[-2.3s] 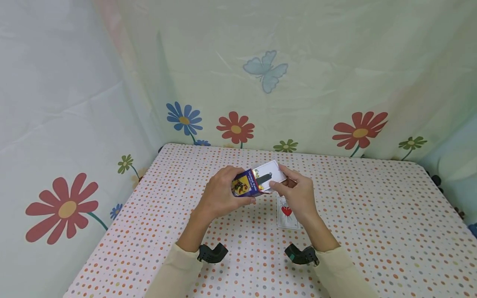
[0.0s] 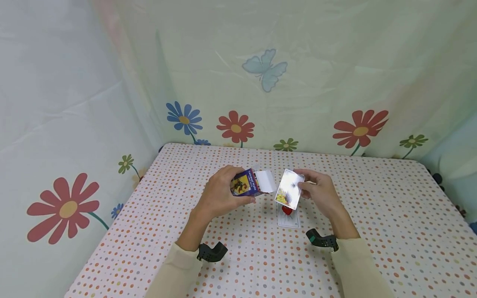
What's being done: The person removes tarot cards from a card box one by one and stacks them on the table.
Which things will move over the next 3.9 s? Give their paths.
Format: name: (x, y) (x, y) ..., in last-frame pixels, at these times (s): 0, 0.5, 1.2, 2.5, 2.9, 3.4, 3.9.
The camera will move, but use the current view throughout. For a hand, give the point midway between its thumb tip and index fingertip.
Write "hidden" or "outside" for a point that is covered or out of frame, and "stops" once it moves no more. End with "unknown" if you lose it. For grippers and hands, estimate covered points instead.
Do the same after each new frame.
tarot card with black cloaked figure: (289, 189) (289, 198) (289, 207) (290, 211) (290, 211) (287, 216) (287, 216)
right hand: (306, 176) (305, 184) (301, 193) (299, 197) (299, 197) (302, 193) (303, 180)

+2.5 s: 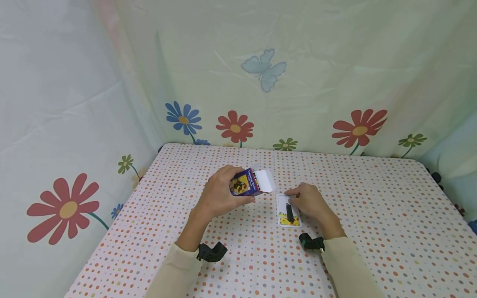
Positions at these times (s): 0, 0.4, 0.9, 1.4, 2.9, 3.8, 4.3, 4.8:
right hand: (299, 197) (299, 196) (302, 193) (302, 180) (276, 183) (272, 189) (272, 190) (272, 193)

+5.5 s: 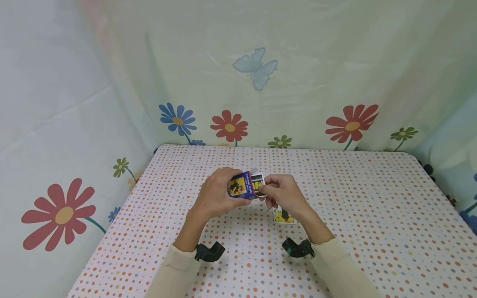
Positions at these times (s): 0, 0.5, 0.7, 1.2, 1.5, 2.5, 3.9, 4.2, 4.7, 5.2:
tarot card with dark arch and yellow pentacles: (257, 184) (261, 184) (262, 183) (264, 182) (267, 182) (277, 181) (286, 198) (284, 202) (283, 204) (285, 209)
right hand: (270, 189) (276, 186) (281, 185) (286, 183) (290, 180) (303, 178) (303, 181) (299, 184) (296, 186) (295, 192)

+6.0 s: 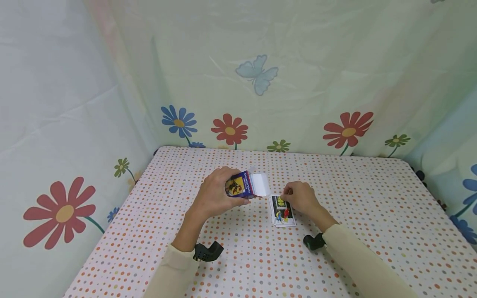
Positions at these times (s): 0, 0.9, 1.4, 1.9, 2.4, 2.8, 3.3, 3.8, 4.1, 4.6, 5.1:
right hand: (293, 196) (293, 194) (287, 186) (285, 180) (284, 180) (279, 180) (268, 185) (265, 188) stops

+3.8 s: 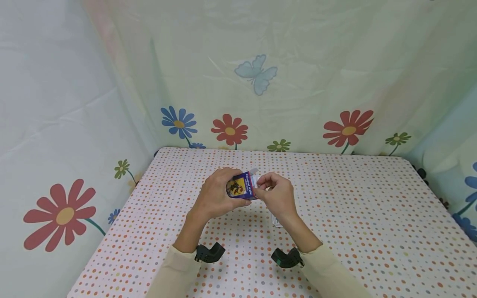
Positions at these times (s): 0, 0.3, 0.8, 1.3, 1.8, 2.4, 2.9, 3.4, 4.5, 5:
tarot card with two figures and red wings: hidden (254, 183) (253, 183) (254, 183) (257, 185) (260, 184) (262, 182) (264, 181) (271, 179) (279, 183)
right hand: (266, 188) (267, 190) (267, 190) (267, 190) (269, 190) (276, 187) (280, 184) (285, 180) (294, 171) (299, 170)

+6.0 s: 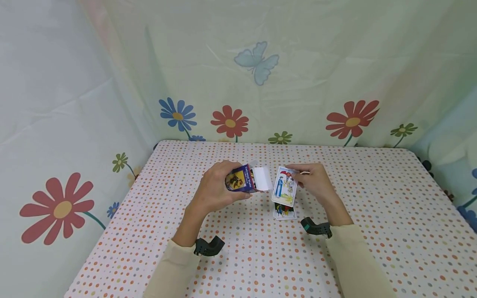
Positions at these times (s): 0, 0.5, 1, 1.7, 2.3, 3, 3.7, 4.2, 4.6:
tarot card with two figures and red wings: (285, 186) (285, 191) (285, 197) (283, 203) stops
right hand: (301, 170) (299, 176) (297, 181) (296, 188) (296, 189) (297, 186) (301, 173) (302, 163) (303, 160)

